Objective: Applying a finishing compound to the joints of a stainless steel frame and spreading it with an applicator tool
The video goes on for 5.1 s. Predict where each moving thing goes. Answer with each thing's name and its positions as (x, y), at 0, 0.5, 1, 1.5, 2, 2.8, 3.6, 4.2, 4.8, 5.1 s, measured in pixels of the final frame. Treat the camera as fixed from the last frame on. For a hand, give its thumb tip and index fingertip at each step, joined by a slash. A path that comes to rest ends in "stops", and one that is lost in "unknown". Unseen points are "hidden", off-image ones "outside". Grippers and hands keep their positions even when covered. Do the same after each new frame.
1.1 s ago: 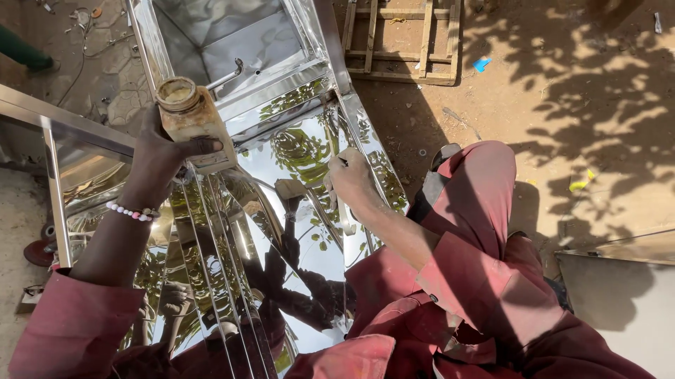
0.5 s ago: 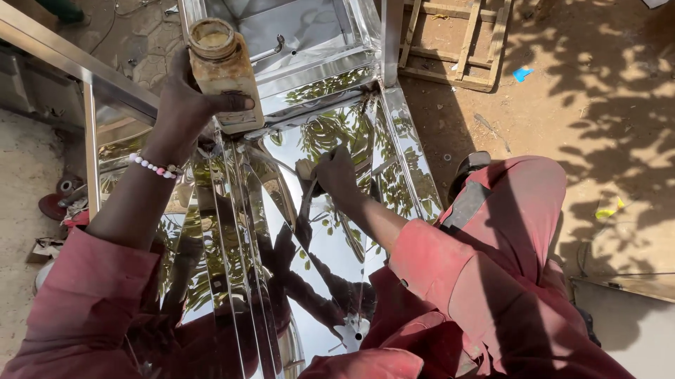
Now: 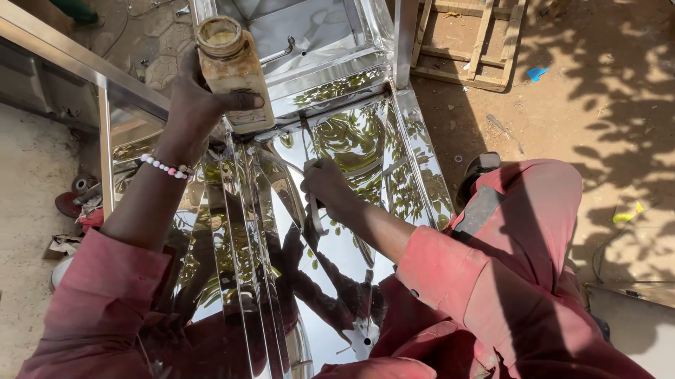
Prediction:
stained plastic jar: (235, 74) (237, 75) (239, 81) (246, 82) (226, 64) (217, 61) (226, 65) (230, 68) (233, 68) (226, 86)
thin applicator stick with bent handle: (311, 174) (377, 160) (415, 139) (410, 167) (265, 194) (299, 157) (296, 193) (352, 153) (350, 167) (364, 154)
left hand: (259, 104)/(216, 45) (260, 103)/(215, 48) (260, 111)/(223, 57) (266, 112)/(229, 55) (252, 85)/(213, 38) (244, 82)/(206, 34) (253, 86)/(213, 39) (256, 91)/(212, 40) (257, 98)/(211, 41) (228, 118)/(212, 52)
right hand: (309, 176)/(306, 180) (372, 157)/(364, 158) (391, 126)/(391, 133) (401, 147)/(400, 151) (264, 175)/(268, 183) (293, 135)/(285, 139) (290, 187)/(290, 195) (357, 152)/(350, 163) (352, 160)/(350, 169) (372, 159)/(385, 169)

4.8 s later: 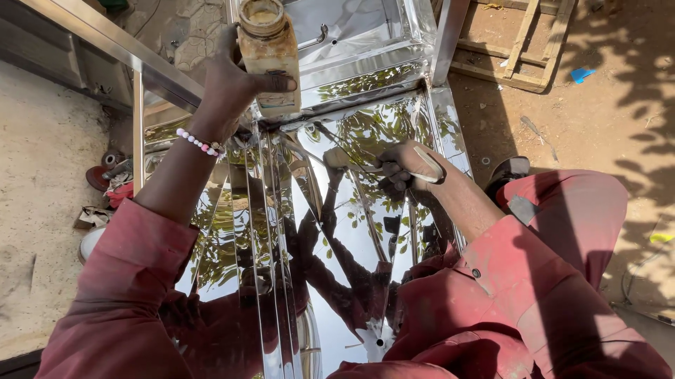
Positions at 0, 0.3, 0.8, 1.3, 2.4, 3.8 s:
stained plastic jar: (269, 55) (259, 73) (255, 69) (287, 83) (246, 51) (239, 46)
thin applicator stick with bent handle: (378, 164) (397, 153) (439, 140) (387, 129) (407, 170) (317, 164)
left hand: (291, 88)/(248, 25) (258, 107)/(248, 37) (255, 100)/(244, 36) (278, 108)/(282, 48) (253, 95)/(230, 43) (258, 80)/(232, 39)
right hand: (381, 157)/(378, 167) (405, 159)/(418, 171) (454, 146)/(460, 170) (388, 131)/(394, 156) (416, 176)/(424, 194) (321, 162)/(324, 167)

